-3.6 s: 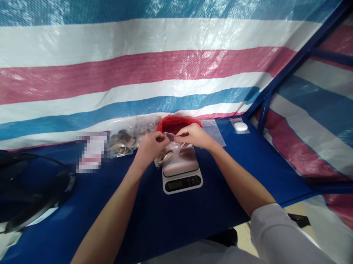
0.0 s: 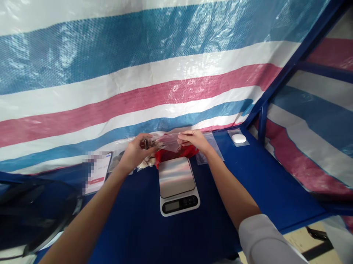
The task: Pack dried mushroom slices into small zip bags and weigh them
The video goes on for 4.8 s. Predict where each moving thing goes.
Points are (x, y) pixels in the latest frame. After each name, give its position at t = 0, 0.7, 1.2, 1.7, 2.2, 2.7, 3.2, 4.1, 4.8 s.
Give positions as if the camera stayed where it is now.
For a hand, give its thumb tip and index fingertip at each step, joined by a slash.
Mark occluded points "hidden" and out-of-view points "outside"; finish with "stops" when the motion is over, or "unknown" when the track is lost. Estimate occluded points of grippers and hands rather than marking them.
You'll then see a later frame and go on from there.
left hand: (160, 146)/(152, 139) (161, 144)/(154, 130) (162, 141)/(161, 135) (163, 138)/(161, 136) (162, 134)/(161, 135) (156, 140)/(156, 140) (162, 141)/(162, 140) (157, 132)/(158, 133) (151, 132)/(152, 136)
right hand: (178, 135)/(178, 139) (179, 138)/(177, 140) (179, 138)/(177, 139) (179, 139)/(177, 141) (178, 142)/(177, 144) (180, 143)/(178, 146) (180, 145)/(179, 147) (177, 143)/(176, 145) (174, 142)/(175, 144)

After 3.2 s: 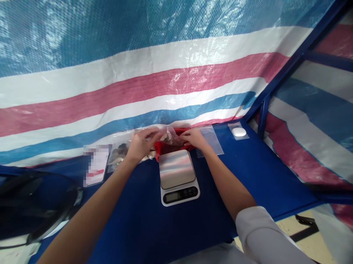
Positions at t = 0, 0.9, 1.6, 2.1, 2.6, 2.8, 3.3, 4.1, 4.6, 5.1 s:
small clear zip bag: (170, 136) (167, 131) (163, 130) (162, 130) (163, 136) (164, 135) (176, 147) (206, 148) (211, 141) (209, 141)
left hand: (162, 134)/(161, 133) (156, 124)/(157, 125) (150, 124)/(151, 129) (149, 124)/(150, 126) (155, 129)/(153, 131) (154, 130)/(155, 133) (166, 146)/(167, 145) (204, 143)/(202, 142) (204, 144)/(204, 140) (213, 158)/(211, 154)
right hand: (179, 138)/(179, 140) (177, 135)/(176, 138) (174, 134)/(175, 137) (175, 133)/(175, 136) (175, 134)/(175, 136) (181, 133)/(179, 133) (194, 141)/(193, 141) (215, 135)/(212, 133) (218, 127)/(216, 125) (206, 128)/(204, 127)

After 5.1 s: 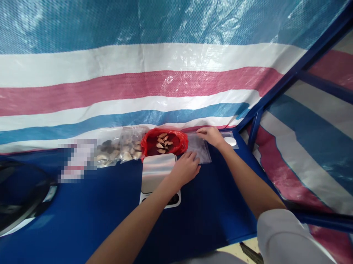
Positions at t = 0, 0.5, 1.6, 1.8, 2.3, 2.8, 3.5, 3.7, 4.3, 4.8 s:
left hand: (200, 166)/(198, 161) (199, 165)/(197, 159) (149, 169)/(152, 161) (139, 176)/(141, 164) (140, 177)/(139, 164) (138, 177)/(137, 165) (114, 160)/(118, 148) (114, 160)/(119, 147) (109, 153)/(115, 147) (98, 155)/(102, 147)
right hand: (198, 134)/(196, 132) (194, 146)/(190, 142) (188, 169)/(186, 160) (187, 170)/(185, 160) (186, 170)/(185, 159) (186, 170)/(185, 160) (187, 163)/(185, 155) (188, 163)/(186, 154) (188, 163)/(186, 154) (186, 166)/(181, 158)

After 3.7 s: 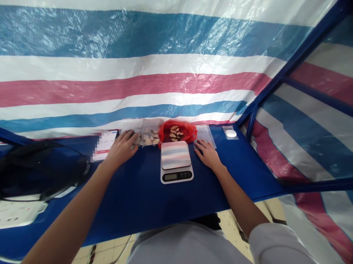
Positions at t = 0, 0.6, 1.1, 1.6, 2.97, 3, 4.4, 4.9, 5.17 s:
small clear zip bag: (132, 136) (132, 138) (133, 135) (177, 151) (170, 155) (170, 155) (167, 152) stops
left hand: (137, 144)/(139, 135) (134, 138)/(136, 134) (132, 134)/(132, 130) (167, 153)/(165, 146) (175, 140)/(172, 148) (175, 140)/(172, 147) (173, 140)/(170, 142) (173, 140)/(171, 145) (174, 141)/(172, 145)
right hand: (196, 150)/(194, 143) (196, 150)/(194, 143) (197, 148)/(192, 143) (189, 146)/(186, 137) (175, 147)/(172, 145) (175, 147)/(171, 145) (171, 144)/(170, 146) stops

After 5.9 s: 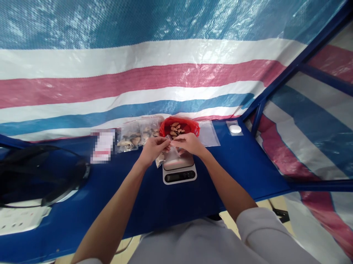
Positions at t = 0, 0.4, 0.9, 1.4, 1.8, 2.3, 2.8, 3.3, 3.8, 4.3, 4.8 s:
small clear zip bag: (169, 153) (170, 153) (171, 150) (172, 151) (173, 151) (172, 146) (170, 142) (173, 133) (172, 122) (174, 118) (177, 119)
left hand: (174, 141)/(172, 145) (173, 142)/(171, 146) (172, 139)/(168, 148) (171, 142)/(168, 146) (164, 143)/(160, 142) (172, 148)/(169, 133) (171, 133)/(169, 135) (170, 141)/(168, 137) (167, 126)/(165, 123) (171, 118)/(170, 114) (175, 112)/(172, 116)
right hand: (172, 143)/(171, 144) (174, 141)/(175, 143) (174, 140)/(174, 141) (174, 142)/(174, 143) (177, 141)/(179, 142) (177, 137)/(177, 139) (177, 132)/(176, 131) (180, 127)/(178, 128) (187, 115)/(184, 114) (187, 118)/(183, 119) (187, 121)/(185, 124)

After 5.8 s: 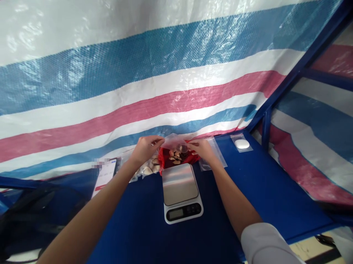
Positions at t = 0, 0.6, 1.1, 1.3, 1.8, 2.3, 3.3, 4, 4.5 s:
small clear zip bag: (175, 144) (174, 143) (173, 144) (172, 143) (170, 147) (173, 164) (181, 182) (204, 170) (214, 155)
left hand: (165, 141)/(165, 144) (161, 140)/(162, 143) (161, 142)/(162, 144) (160, 141)/(161, 144) (159, 144)/(159, 141) (164, 154)/(165, 155) (193, 164)/(191, 165) (197, 155)/(198, 158) (213, 164)/(214, 162)
right hand: (186, 145)/(185, 147) (186, 144)/(184, 145) (185, 145)/(185, 148) (185, 145)/(184, 147) (183, 145)/(183, 148) (190, 154)/(189, 148) (193, 167)/(192, 163) (211, 154)/(209, 152) (217, 139)/(217, 139)

